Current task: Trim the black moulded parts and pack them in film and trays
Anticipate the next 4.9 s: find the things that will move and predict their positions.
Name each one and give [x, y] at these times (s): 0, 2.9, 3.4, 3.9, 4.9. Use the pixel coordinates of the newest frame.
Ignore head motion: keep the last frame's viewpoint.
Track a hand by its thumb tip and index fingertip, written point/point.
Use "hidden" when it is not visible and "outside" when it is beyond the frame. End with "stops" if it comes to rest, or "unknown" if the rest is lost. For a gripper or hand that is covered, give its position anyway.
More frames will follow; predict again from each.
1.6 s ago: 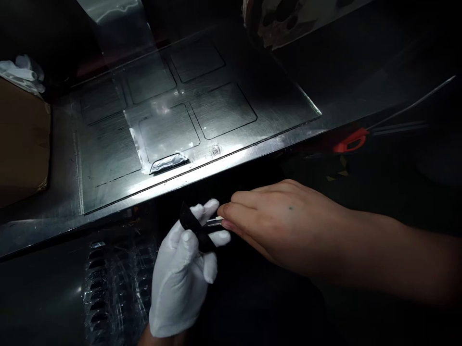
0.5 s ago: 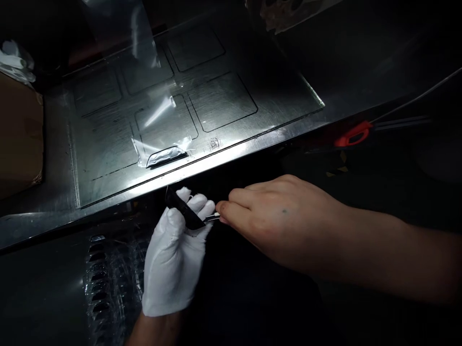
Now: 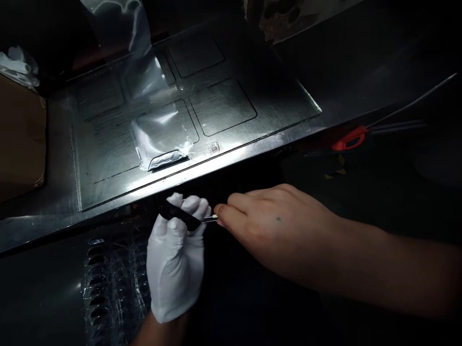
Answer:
cream utility knife: [212, 218] [268, 88] stops
orange air blow gun: [349, 140] hidden [439, 179] [368, 131] [368, 131]
black trapezoid moulded part: [180, 215] hidden [246, 197] [180, 179] [163, 145]

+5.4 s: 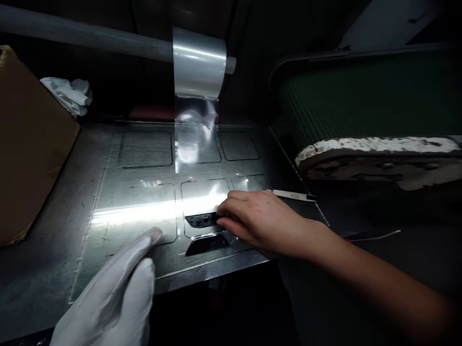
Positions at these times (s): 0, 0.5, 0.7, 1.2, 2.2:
cream utility knife: [293, 195] [293, 197] [260, 208] [191, 231] [267, 195]
right hand: [223, 221]/[223, 218] [295, 199]/[292, 196] [274, 219]/[266, 207] [215, 227]/[193, 223] [279, 202]/[268, 193]

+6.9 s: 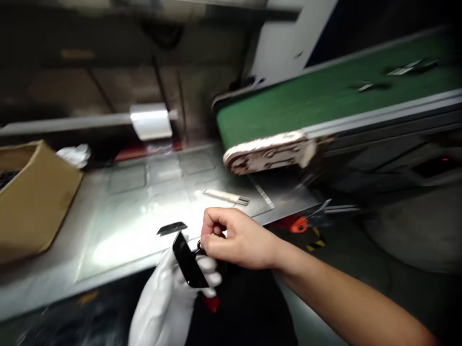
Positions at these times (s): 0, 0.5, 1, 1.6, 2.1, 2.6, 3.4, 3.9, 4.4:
cream utility knife: [226, 197] [226, 197] [226, 197] [226, 197] [226, 197] [226, 197] [226, 197] [226, 197] [216, 197]
black trapezoid moulded part: hidden [177, 309] [183, 305] [180, 283] [178, 302] [181, 302] [135, 319] hidden hidden
small black plastic sprue: [201, 247] [187, 291] [194, 289] [190, 288] [189, 288] [198, 295] [159, 292] hidden hidden
right hand: [207, 246]/[212, 242] [189, 286]/[195, 290] [193, 285]/[195, 293] [195, 287]/[184, 283] [192, 294]/[186, 284] [189, 303]/[195, 302] [159, 290]/[157, 291] outside [225, 201]/[221, 195]

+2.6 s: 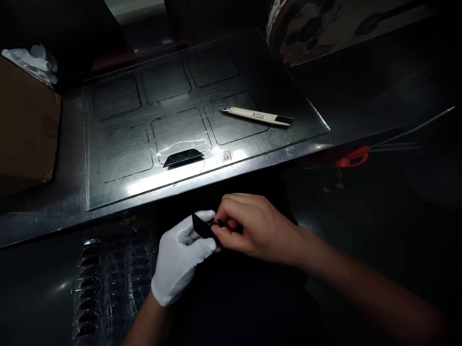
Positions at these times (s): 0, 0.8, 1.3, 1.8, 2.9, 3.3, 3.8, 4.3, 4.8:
cream utility knife: [256, 115] [256, 115] [256, 115] [245, 115] [224, 236] [225, 235] [225, 233] [226, 234] [229, 240]
black trapezoid moulded part: [204, 229] [158, 239] hidden hidden [200, 256] [201, 253] [201, 250] [201, 248] [206, 239]
small black plastic sprue: [224, 224] [176, 220] hidden hidden hidden hidden hidden hidden hidden
left hand: [217, 240]/[211, 215] [149, 237]/[169, 219] unknown
right hand: [214, 230]/[221, 229] [175, 219]/[174, 219] outside [261, 117]/[255, 110] [235, 334]/[239, 251] [234, 329]/[242, 253] [218, 299]/[241, 244] [217, 290]/[240, 243] [221, 274]/[246, 246]

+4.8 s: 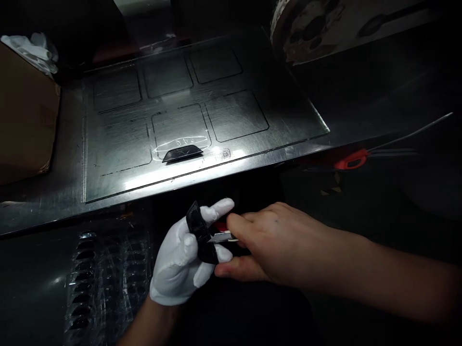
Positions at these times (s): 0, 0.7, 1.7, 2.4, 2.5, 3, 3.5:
cream utility knife: [225, 236] [245, 202] [207, 217] [222, 227] [223, 228] [221, 224] [259, 120]
black trapezoid moulded part: [202, 234] [236, 229] [197, 241] [188, 228] [189, 228] [188, 227] [200, 226]
left hand: [192, 231]/[214, 211] [236, 224]/[247, 214] [196, 237]/[211, 230] [183, 226]/[187, 209] [185, 226]/[189, 210] [193, 229]/[187, 213] [205, 232]/[198, 207]
right hand: [216, 269]/[241, 243] [262, 204]/[239, 194] [231, 223]/[229, 223] [240, 228]/[227, 224] [240, 229]/[229, 225] [241, 232]/[234, 226] [275, 111]/[265, 103]

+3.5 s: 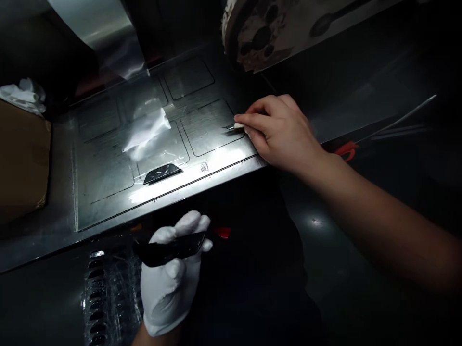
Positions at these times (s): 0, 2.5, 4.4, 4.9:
cream utility knife: [238, 126] [262, 115] stops
orange air blow gun: [346, 151] [368, 158] hidden hidden
black trapezoid moulded part: [172, 250] hidden [165, 161] [161, 162]
right hand: [246, 119]/[237, 111] [363, 155]/[358, 150] [161, 154]/[174, 155] [161, 152]/[172, 155]

